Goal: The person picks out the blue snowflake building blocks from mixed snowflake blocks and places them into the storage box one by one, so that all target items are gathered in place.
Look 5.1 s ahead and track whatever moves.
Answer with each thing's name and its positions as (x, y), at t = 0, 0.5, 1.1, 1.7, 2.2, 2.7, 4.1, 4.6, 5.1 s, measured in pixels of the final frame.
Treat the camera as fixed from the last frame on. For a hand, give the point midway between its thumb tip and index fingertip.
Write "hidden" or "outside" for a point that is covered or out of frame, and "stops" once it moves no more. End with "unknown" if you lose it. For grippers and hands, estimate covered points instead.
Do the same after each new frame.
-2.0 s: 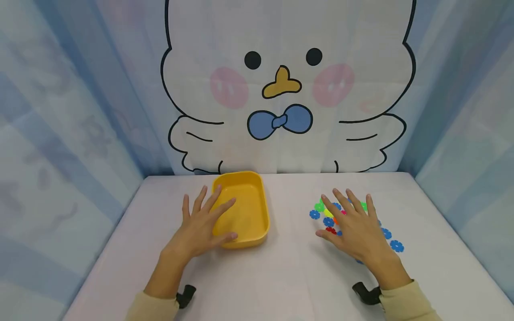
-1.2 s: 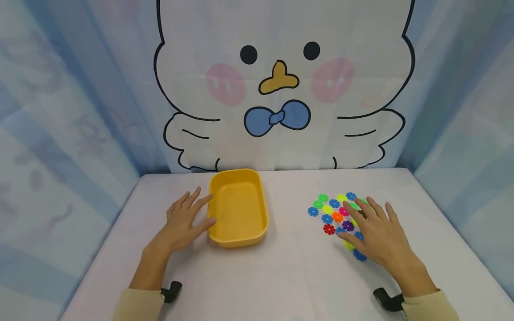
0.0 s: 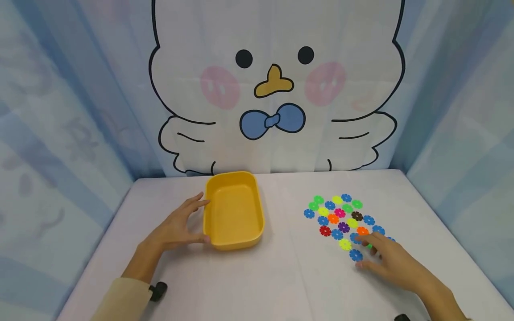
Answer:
blue snowflake block: (356, 255) (356, 255) (356, 255) (358, 258) (356, 265) (356, 265) (324, 231) (310, 214) (293, 207)
right hand: (354, 253) (352, 259) (353, 257) (352, 258) (350, 266) (349, 265) (321, 233) (308, 218) (289, 209)

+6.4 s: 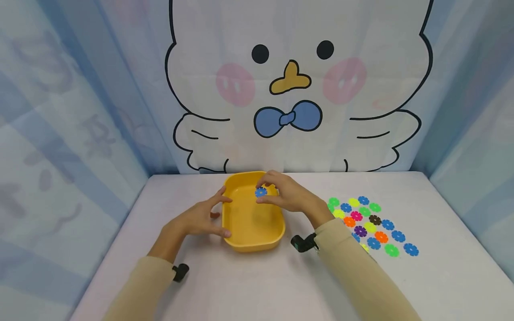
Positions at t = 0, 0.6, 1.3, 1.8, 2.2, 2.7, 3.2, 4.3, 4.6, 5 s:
blue snowflake block: (261, 192) (249, 189) (244, 187) (241, 192) stops
right hand: (259, 195) (247, 191) (241, 189) (239, 193) (238, 193) (238, 193) (238, 197) (268, 196) (278, 194) (291, 192)

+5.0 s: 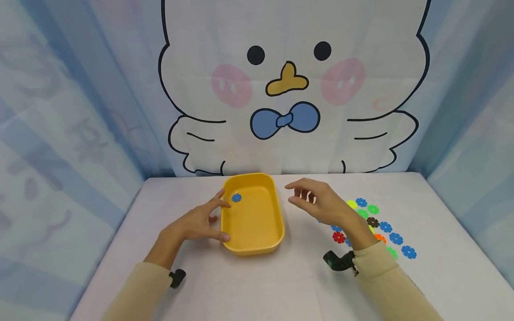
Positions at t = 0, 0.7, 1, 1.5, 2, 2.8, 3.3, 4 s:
right hand: (289, 196) (320, 201) (328, 200) (338, 199) (356, 207) (363, 214) (375, 224) (374, 241)

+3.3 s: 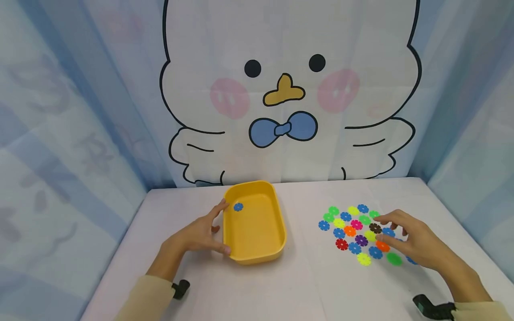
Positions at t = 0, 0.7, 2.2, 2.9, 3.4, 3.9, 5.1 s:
blue snowflake block: (375, 252) (375, 252) (376, 252) (374, 252) (373, 249) (367, 235) (318, 210)
right hand: (375, 230) (375, 248) (374, 253) (370, 255) (371, 251) (366, 237) (319, 213)

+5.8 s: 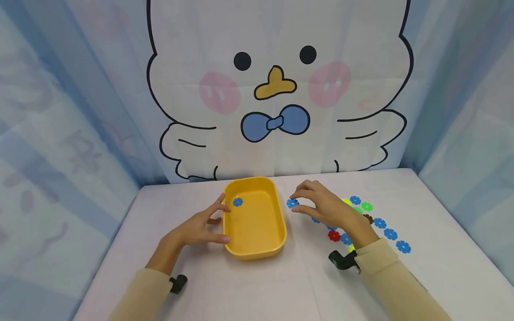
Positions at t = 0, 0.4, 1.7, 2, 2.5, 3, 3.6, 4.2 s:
blue snowflake block: (292, 203) (286, 199) (251, 194) (247, 194) (241, 194) (236, 198) (236, 205) (237, 208)
right hand: (293, 206) (287, 202) (252, 197) (249, 196) (242, 196) (237, 199) (236, 207) (237, 207)

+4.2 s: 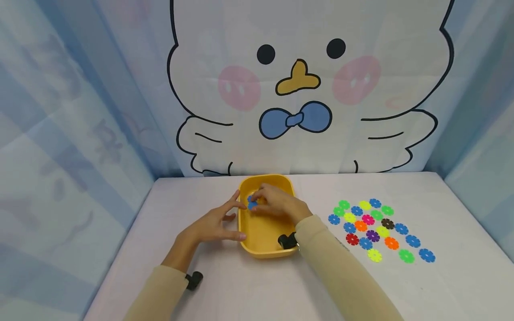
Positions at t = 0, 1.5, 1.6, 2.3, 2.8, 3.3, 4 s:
right hand: (252, 205) (267, 198) (270, 197) (306, 199) (323, 207) (334, 213) (336, 218)

